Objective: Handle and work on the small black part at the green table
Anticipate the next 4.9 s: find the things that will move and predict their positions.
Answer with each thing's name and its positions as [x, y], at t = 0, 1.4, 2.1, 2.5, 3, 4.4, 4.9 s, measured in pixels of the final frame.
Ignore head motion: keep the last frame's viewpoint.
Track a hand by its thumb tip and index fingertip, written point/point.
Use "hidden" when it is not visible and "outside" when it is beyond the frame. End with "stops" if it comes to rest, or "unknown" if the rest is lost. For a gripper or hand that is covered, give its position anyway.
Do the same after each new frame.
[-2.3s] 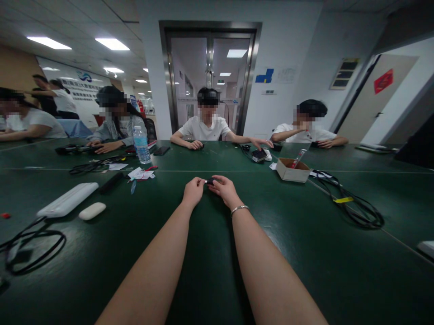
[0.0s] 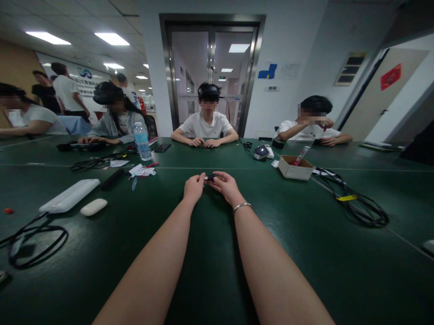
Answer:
left hand: [204, 173]/[206, 183] [199, 171]/[203, 182] [203, 175]/[205, 175] stops

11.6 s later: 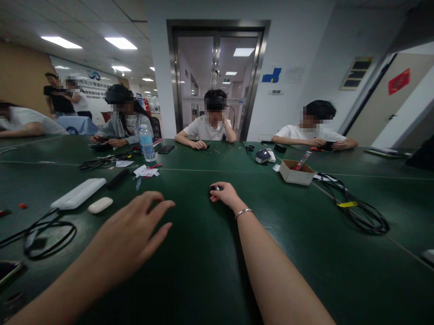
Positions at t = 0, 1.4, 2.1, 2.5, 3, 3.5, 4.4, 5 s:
left hand: [164, 228]/[171, 208] [209, 185]/[209, 180] [208, 185]/[209, 181] [207, 185]/[209, 182] [207, 185]/[209, 183] [207, 184]/[208, 185] [208, 180]/[207, 190] [206, 178]/[205, 192]
right hand: [210, 193]/[209, 186] [210, 190]/[210, 184] [211, 190]/[211, 185] [216, 184]/[215, 181] stops

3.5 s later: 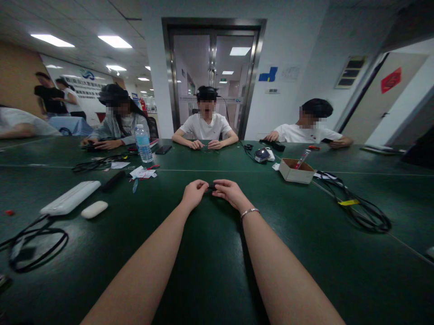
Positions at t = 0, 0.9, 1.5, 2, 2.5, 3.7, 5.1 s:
left hand: [207, 185]/[208, 186] [208, 181]/[207, 191] [205, 179]/[205, 193] [202, 177]/[203, 191] [209, 185]/[210, 182] [207, 181]/[209, 180] [207, 182]/[210, 182]
right hand: [215, 187]/[214, 182] [214, 188]/[214, 182] [214, 188]/[214, 182] [212, 186]/[211, 179] [216, 177]/[216, 183] stops

